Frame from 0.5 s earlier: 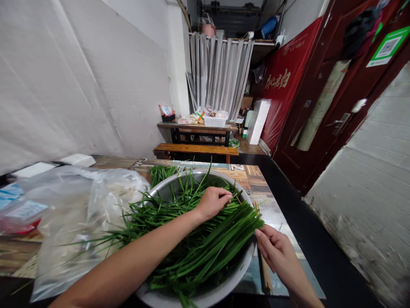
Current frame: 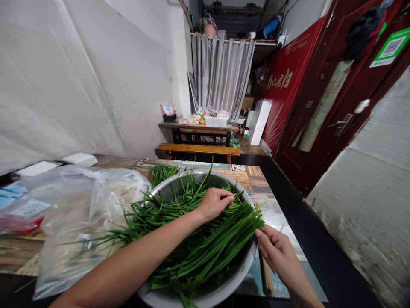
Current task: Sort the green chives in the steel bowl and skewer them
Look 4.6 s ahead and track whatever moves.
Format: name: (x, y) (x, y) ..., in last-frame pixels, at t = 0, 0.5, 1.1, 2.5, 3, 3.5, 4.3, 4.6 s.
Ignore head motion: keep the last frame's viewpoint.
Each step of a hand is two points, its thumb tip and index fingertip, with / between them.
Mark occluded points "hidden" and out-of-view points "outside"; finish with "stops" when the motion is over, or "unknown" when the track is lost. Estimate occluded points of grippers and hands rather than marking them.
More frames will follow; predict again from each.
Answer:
bunch of green chives on a skewer: (217, 244) (218, 244) (222, 252) (219, 246) (222, 251) (228, 254) (223, 246) (222, 245)
left hand: (234, 197)/(236, 201) (239, 209)/(242, 207) (224, 204)/(225, 202) (236, 202)/(239, 199) (224, 194)/(227, 193) (222, 200)/(224, 201) (238, 204)/(245, 199) (239, 205)/(245, 199)
right hand: (255, 230)/(255, 241) (255, 231)/(255, 241) (261, 247)/(262, 259) (258, 237)/(262, 250) (263, 250)/(263, 261) (270, 259)/(266, 264) (265, 240)/(268, 254) (264, 240)/(267, 253)

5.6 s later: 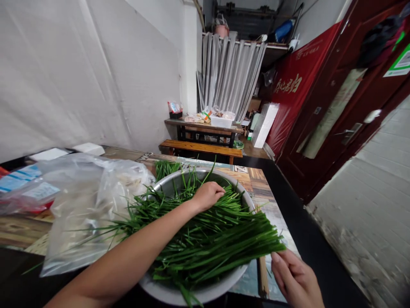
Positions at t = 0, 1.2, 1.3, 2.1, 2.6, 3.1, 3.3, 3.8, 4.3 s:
bunch of green chives on a skewer: (225, 250) (225, 242) (225, 241) (224, 241) (224, 241) (224, 241) (225, 242) (234, 236) (226, 240)
left hand: (224, 194)/(227, 194) (235, 193)/(237, 197) (240, 196)/(241, 202) (242, 198)/(246, 197) (242, 199)/(246, 196) (244, 205)/(249, 202) (244, 205)/(249, 203) (253, 230)/(255, 224) (250, 212)/(256, 201)
right hand: (270, 255)/(267, 263) (266, 239)/(270, 253) (266, 238)/(268, 251) (265, 236)/(267, 249) (265, 238)/(266, 249) (265, 237)/(265, 247) (265, 238)/(266, 248) (279, 240)/(277, 249) (270, 232)/(258, 232)

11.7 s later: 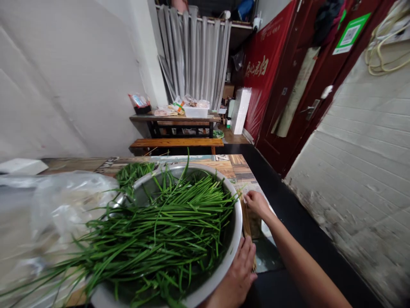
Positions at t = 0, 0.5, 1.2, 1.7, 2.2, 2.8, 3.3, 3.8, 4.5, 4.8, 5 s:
thin bamboo skewer: (244, 205) (241, 161) (12, 280) (22, 218) (148, 197) (256, 179) (240, 205) (235, 196) (222, 194) stops
single green chive stalk: hidden hidden hidden hidden hidden (232, 209) (238, 206) (236, 202) (240, 201) stops
right hand: (247, 195)/(249, 198) (234, 156)/(233, 164) (1, 234)/(19, 238) (67, 182)/(71, 188) (11, 228)/outside (261, 199)/(253, 191) (244, 219)/(239, 213) (240, 206)/(235, 199) (225, 206)/(221, 196) stops

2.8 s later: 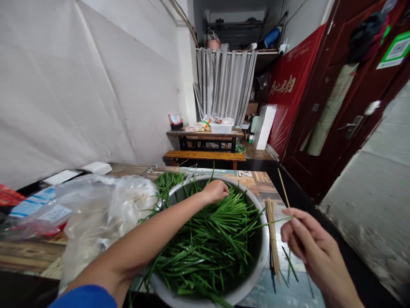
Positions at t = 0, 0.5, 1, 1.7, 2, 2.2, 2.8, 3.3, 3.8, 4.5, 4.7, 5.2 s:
thin bamboo skewer: (286, 198) (267, 223) (263, 213) (250, 209) (249, 208) (249, 208) (251, 214) stops
single green chive stalk: (261, 225) (265, 223) (264, 219) (267, 218) stops
left hand: (229, 196)/(230, 197) (223, 194)/(223, 194) (224, 194)/(225, 194) (233, 189)/(236, 188) (238, 190)/(238, 190) (237, 190)/(239, 190) (246, 204)/(247, 208) (230, 192)/(231, 193) (235, 188)/(236, 190) (245, 195)/(243, 195) stops
right hand: (292, 219)/(283, 210) (272, 239)/(266, 232) (268, 223)/(263, 216) (253, 221)/(248, 211) (253, 220)/(247, 209) (253, 220)/(247, 210) (256, 223)/(252, 214) (259, 228)/(254, 220) (259, 226)/(253, 217) stops

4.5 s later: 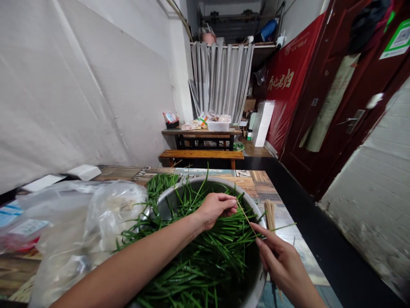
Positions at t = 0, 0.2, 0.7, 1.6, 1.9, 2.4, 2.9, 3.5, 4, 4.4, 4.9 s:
left hand: (240, 202)/(237, 202) (239, 202)/(236, 203) (238, 202)/(237, 202) (233, 216)/(236, 215) (221, 199)/(222, 201) (230, 196)/(231, 197) (235, 198)/(236, 203) (252, 240)/(260, 246) (223, 195)/(224, 195) (236, 205)/(237, 210) (237, 205)/(238, 207)
right hand: (256, 239)/(249, 224) (256, 240)/(249, 225) (256, 240)/(248, 225) (259, 245)/(252, 235) (257, 241)/(252, 233) (254, 234)/(248, 227) (255, 235)/(248, 227) (255, 237)/(253, 220) (254, 241)/(252, 242) (255, 243)/(250, 241) (254, 241)/(251, 245)

